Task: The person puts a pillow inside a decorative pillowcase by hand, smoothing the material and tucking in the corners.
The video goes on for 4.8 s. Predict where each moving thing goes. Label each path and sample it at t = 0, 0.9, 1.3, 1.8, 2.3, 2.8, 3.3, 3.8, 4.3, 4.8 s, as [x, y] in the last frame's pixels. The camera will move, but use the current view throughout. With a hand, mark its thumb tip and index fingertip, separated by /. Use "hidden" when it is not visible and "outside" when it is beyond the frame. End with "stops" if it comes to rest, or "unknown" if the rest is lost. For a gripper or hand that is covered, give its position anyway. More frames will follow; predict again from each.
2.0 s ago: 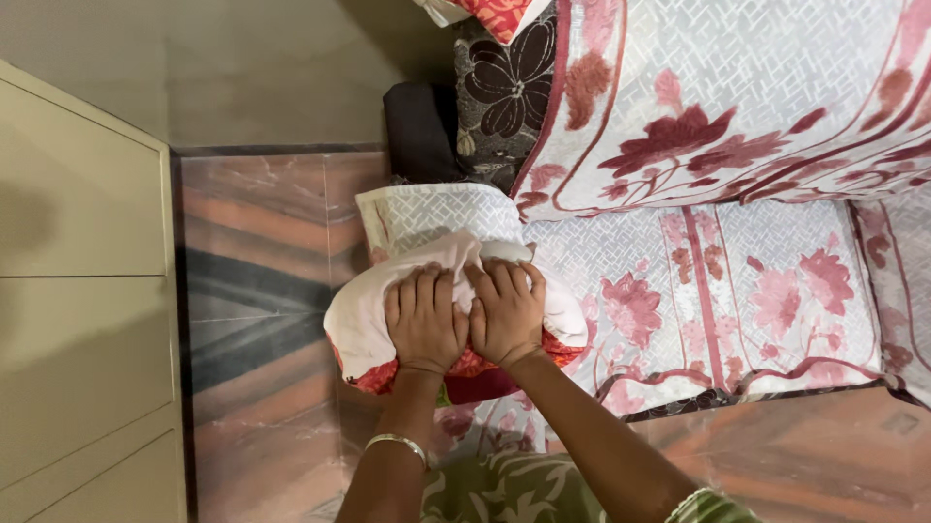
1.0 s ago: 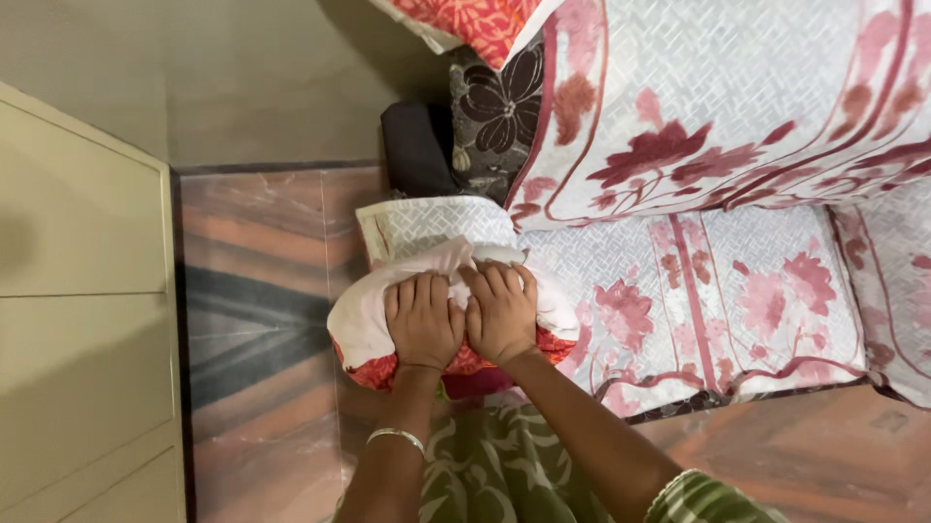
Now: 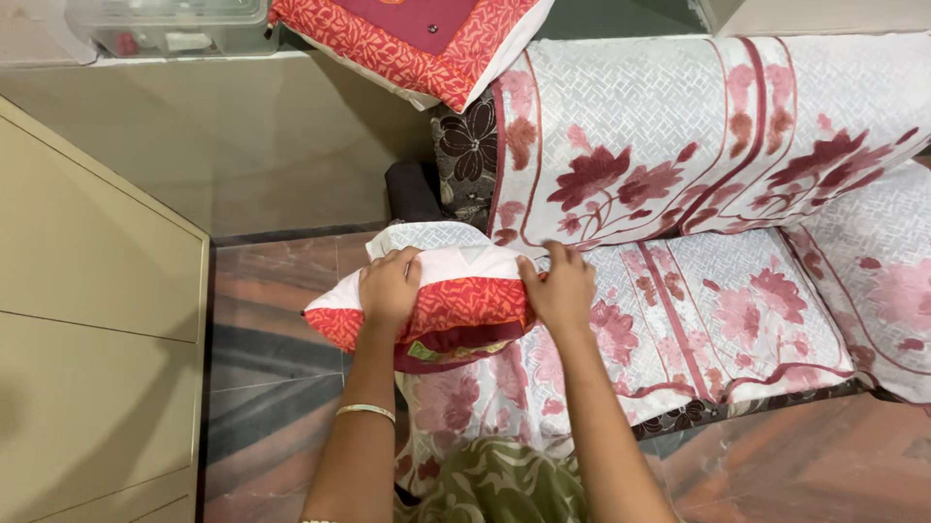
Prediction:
red and maroon appliqué cushion with white back: [433, 307] [461, 283] [458, 292] [447, 298] [455, 296] [431, 307] [432, 309] [442, 313] [446, 308] [447, 323]
left hand: [418, 260]/[419, 255] [447, 259]/[445, 224] [398, 266]/[377, 262] [360, 285]/[332, 290] [303, 272]/[320, 288] [492, 332]/[448, 238] [484, 295]/[442, 261] [448, 259]/[437, 254] [455, 251]/[432, 253] [445, 270]/[424, 279]
right hand: [524, 260]/[544, 253] [512, 217]/[502, 227] [530, 236]/[529, 228] [565, 242]/[561, 230] [605, 222]/[589, 217] [539, 250]/[528, 248] [504, 226]/[500, 219] [454, 250]/[468, 255] [463, 254]/[473, 251] [455, 275]/[466, 262]

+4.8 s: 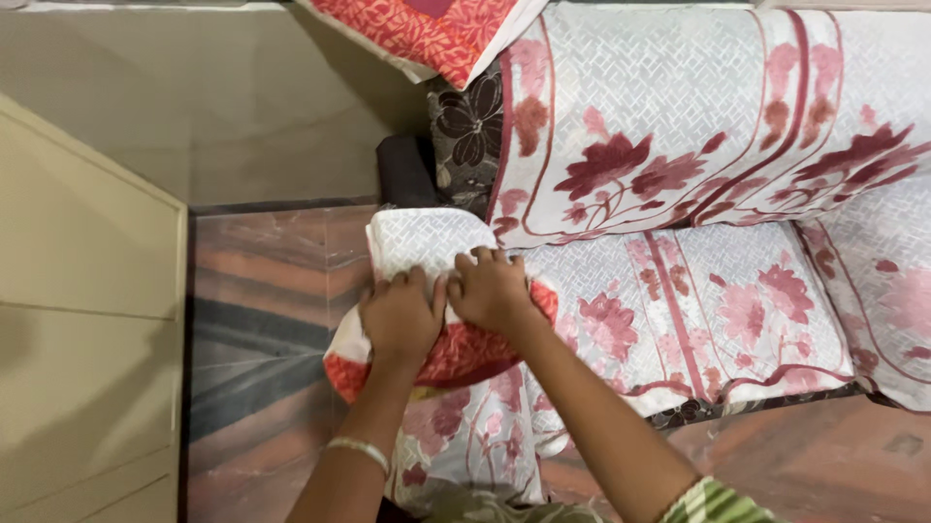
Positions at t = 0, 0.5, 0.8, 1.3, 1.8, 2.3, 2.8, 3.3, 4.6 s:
red and maroon appliqué cushion with white back: [441, 334] [452, 354] [453, 357] [452, 356] [450, 359] [451, 345] [430, 344] [427, 341] [427, 261]
left hand: [441, 276]/[417, 283] [452, 325]/[430, 311] [454, 336]/[434, 324] [455, 345]/[436, 338] [446, 343]/[429, 333] [443, 297]/[428, 290] [407, 297]/[394, 289] [295, 294]/[290, 312] [314, 337]/[248, 263]
right hand: [452, 280]/[464, 264] [463, 320]/[465, 300] [466, 327]/[473, 316] [466, 335]/[474, 325] [458, 331]/[469, 324] [502, 279]/[505, 265] [541, 282]/[544, 300] [542, 281]/[504, 308] [569, 302]/[584, 231]

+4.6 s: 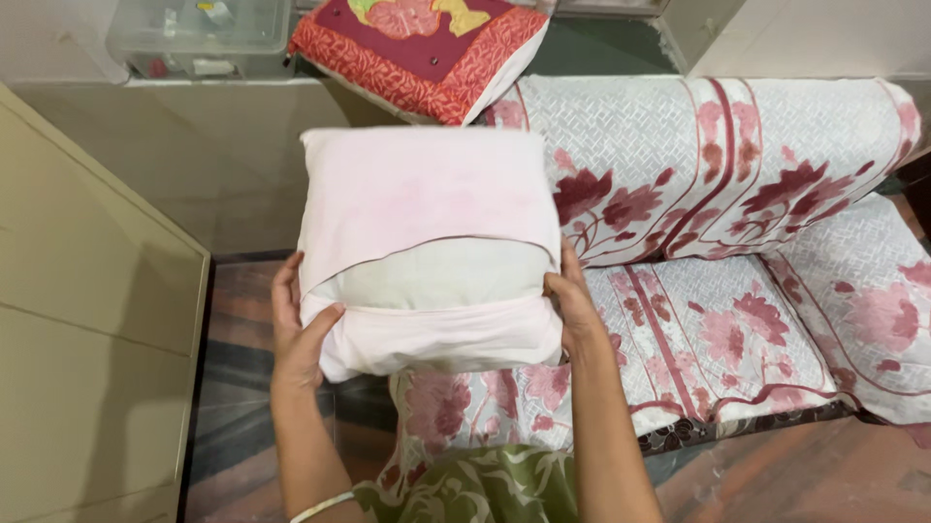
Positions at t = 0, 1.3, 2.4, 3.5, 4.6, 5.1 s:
red and maroon appliqué cushion with white back: [431, 250] [435, 312] stops
left hand: [344, 306]/[297, 251] [442, 357]/[429, 352] [426, 322]/[419, 316] [424, 319]/[432, 320] [422, 339]/[420, 341] [414, 348]/[410, 355]
right hand: [543, 282]/[553, 229] [467, 377]/[474, 349] [501, 324]/[506, 320] [481, 316]/[488, 325] [504, 326]/[504, 328] [498, 332]/[499, 338]

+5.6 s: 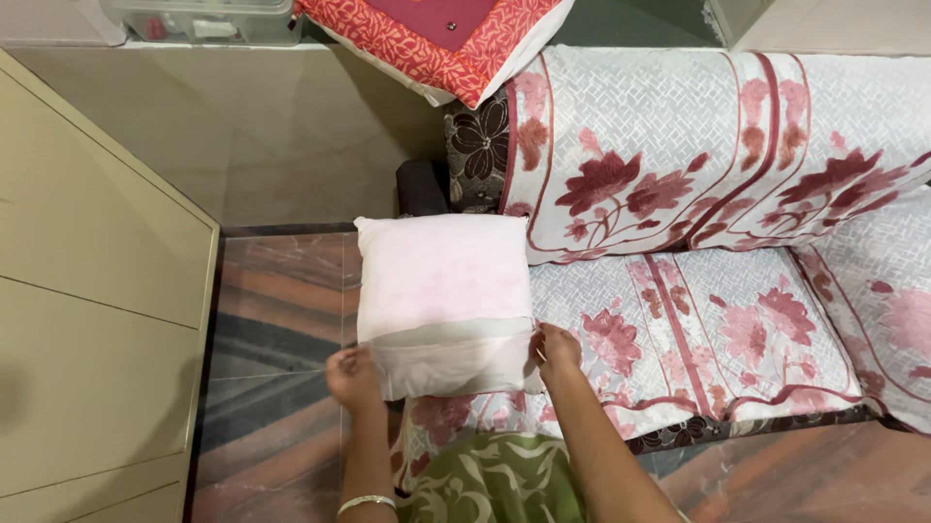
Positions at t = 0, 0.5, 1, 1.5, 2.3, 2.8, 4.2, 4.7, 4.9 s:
red and maroon appliqué cushion with white back: [444, 305] [445, 308] [458, 275] [452, 345] [470, 340] [480, 283] [609, 241] [612, 260] [594, 265]
left hand: [362, 348]/[355, 351] [367, 368]/[365, 375] [334, 271]/[327, 276] [325, 274]/[327, 281] [437, 254]/[444, 256] [468, 329]/[413, 228] [585, 266]/[566, 199] [568, 278]/[552, 249] [570, 278]/[558, 259]
right hand: [544, 327]/[540, 327] [528, 358]/[534, 340] [574, 260]/[569, 257] [582, 268]/[577, 258] [462, 288]/[448, 258] [535, 222]/[531, 212] [706, 221]/[714, 205] [659, 253]/[661, 227] [634, 241]/[644, 234]

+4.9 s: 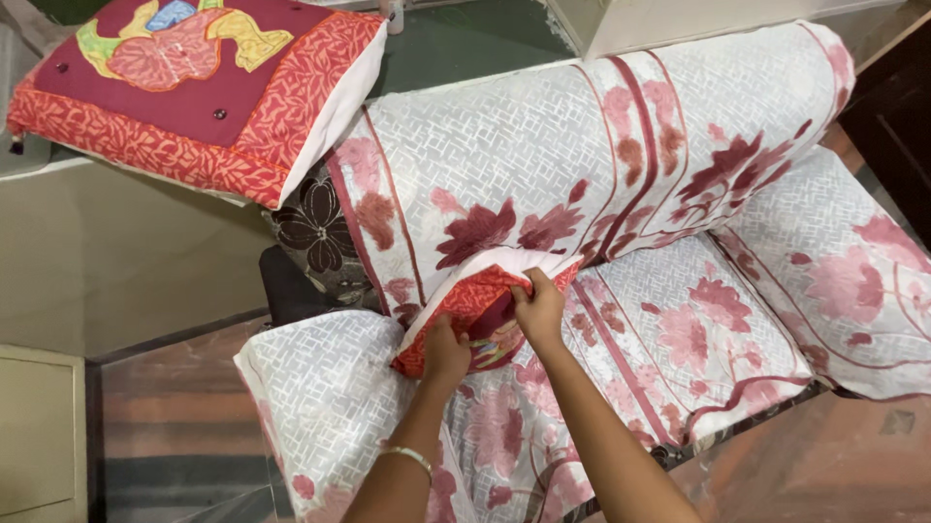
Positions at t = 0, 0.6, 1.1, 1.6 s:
red and maroon appliqué cushion with white back: [484, 314] [473, 312] [483, 336] [483, 336]
left hand: [464, 334]/[447, 314] [416, 288]/[401, 260] [305, 326]/[284, 266] [176, 487]/[191, 366]
right hand: [515, 285]/[523, 275] [540, 257]/[538, 249] [748, 347]/[718, 313] outside

